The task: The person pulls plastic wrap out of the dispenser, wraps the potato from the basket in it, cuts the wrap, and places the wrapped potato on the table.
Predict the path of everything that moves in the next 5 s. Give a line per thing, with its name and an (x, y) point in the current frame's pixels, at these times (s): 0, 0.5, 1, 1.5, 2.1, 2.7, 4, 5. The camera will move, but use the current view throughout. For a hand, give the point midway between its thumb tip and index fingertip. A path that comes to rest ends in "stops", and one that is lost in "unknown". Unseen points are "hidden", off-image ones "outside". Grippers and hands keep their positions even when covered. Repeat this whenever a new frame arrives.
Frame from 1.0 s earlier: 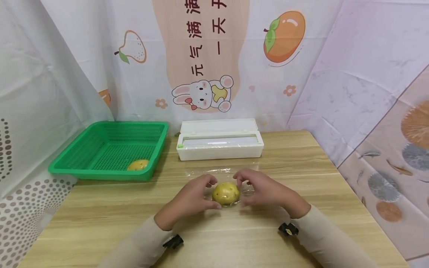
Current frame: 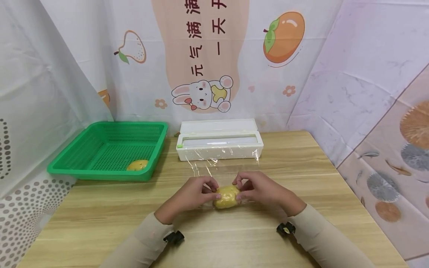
yellow potato: (227, 197) (227, 195) (226, 192) (226, 189) (226, 185) (225, 180) (223, 175) (222, 177)
clear plastic wrap sheet: (225, 173) (224, 171) (224, 169) (224, 168) (224, 166) (223, 164) (223, 164) (223, 169)
left hand: (218, 196) (216, 193) (218, 195) (216, 192) (215, 185) (214, 183) (213, 171) (208, 165)
right hand: (237, 196) (235, 193) (235, 195) (235, 191) (232, 186) (231, 178) (232, 169) (231, 168)

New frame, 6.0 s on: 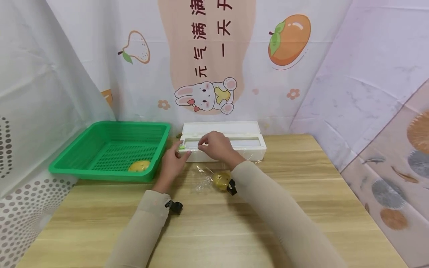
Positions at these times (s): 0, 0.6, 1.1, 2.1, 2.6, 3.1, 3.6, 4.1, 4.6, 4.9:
green slide cutter: (182, 148) (181, 148) (182, 149) (188, 148) (194, 148) (200, 148) (209, 148) (217, 148) (220, 147) (222, 147)
right hand: (196, 148) (181, 147) (179, 146) (186, 148) (191, 147) (198, 148) (207, 148) (215, 148) (220, 147) (221, 147)

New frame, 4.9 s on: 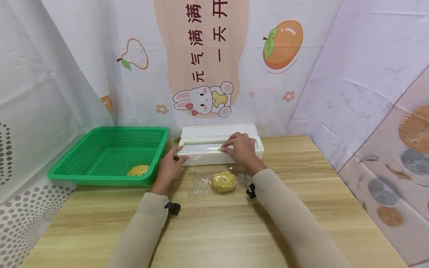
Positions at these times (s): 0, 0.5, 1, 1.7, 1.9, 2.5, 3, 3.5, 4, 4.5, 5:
green slide cutter: (220, 149) (222, 149) (234, 148) (246, 147) (250, 148) (257, 147) (257, 148) (260, 147) stops
right hand: (220, 149) (222, 149) (234, 149) (247, 148) (251, 148) (257, 149) (259, 149) (262, 148) (255, 151) (256, 153) (260, 156)

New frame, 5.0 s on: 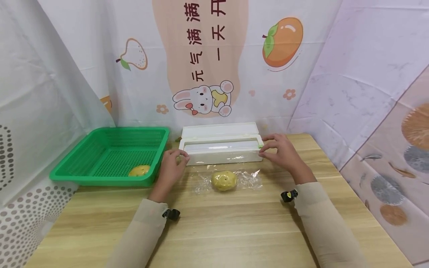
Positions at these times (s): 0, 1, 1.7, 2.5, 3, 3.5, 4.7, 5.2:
yellow potato: (224, 180) (224, 180) (224, 180) (224, 180) (224, 180) (225, 180) (228, 193) (227, 197)
clear plastic wrap sheet: (225, 179) (225, 179) (225, 182) (225, 181) (225, 181) (225, 182) (232, 205) (229, 206)
left hand: (185, 157) (184, 184) (188, 190) (190, 180) (216, 195) (215, 190) (217, 200) (216, 206)
right hand: (260, 155) (268, 178) (262, 187) (260, 175) (234, 172) (231, 178) (233, 198) (233, 205)

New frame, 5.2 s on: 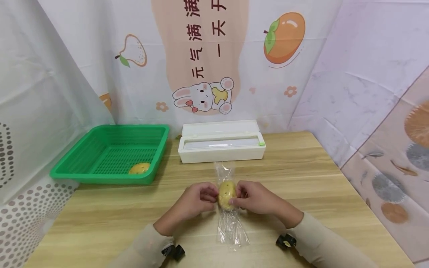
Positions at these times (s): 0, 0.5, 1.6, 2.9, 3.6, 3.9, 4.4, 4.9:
clear plastic wrap sheet: (229, 204) (226, 205) (227, 202) (225, 193) stops
left hand: (216, 204) (214, 206) (222, 211) (220, 203) (218, 200) (214, 193) (223, 202) (223, 202)
right hand: (233, 202) (238, 204) (234, 206) (232, 202) (233, 194) (235, 191) (228, 195) (225, 196)

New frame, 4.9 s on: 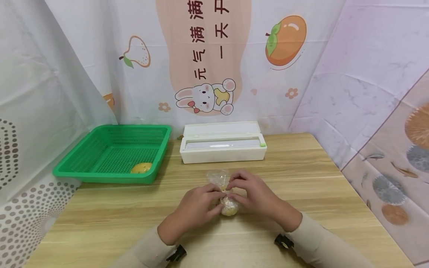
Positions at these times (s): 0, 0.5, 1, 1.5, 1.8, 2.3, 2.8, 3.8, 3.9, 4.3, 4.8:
clear plastic wrap sheet: (226, 195) (226, 195) (226, 196) (228, 199) (226, 201) (229, 199) (237, 209) (228, 207) (228, 206) (227, 200) (227, 197)
left hand: (224, 202) (224, 203) (220, 202) (224, 208) (221, 206) (212, 200) (214, 200) (220, 204) (220, 205) (222, 203) (220, 200)
right hand: (227, 196) (226, 202) (229, 193) (229, 197) (231, 198) (236, 199) (239, 201) (233, 208) (233, 207) (232, 204) (231, 199)

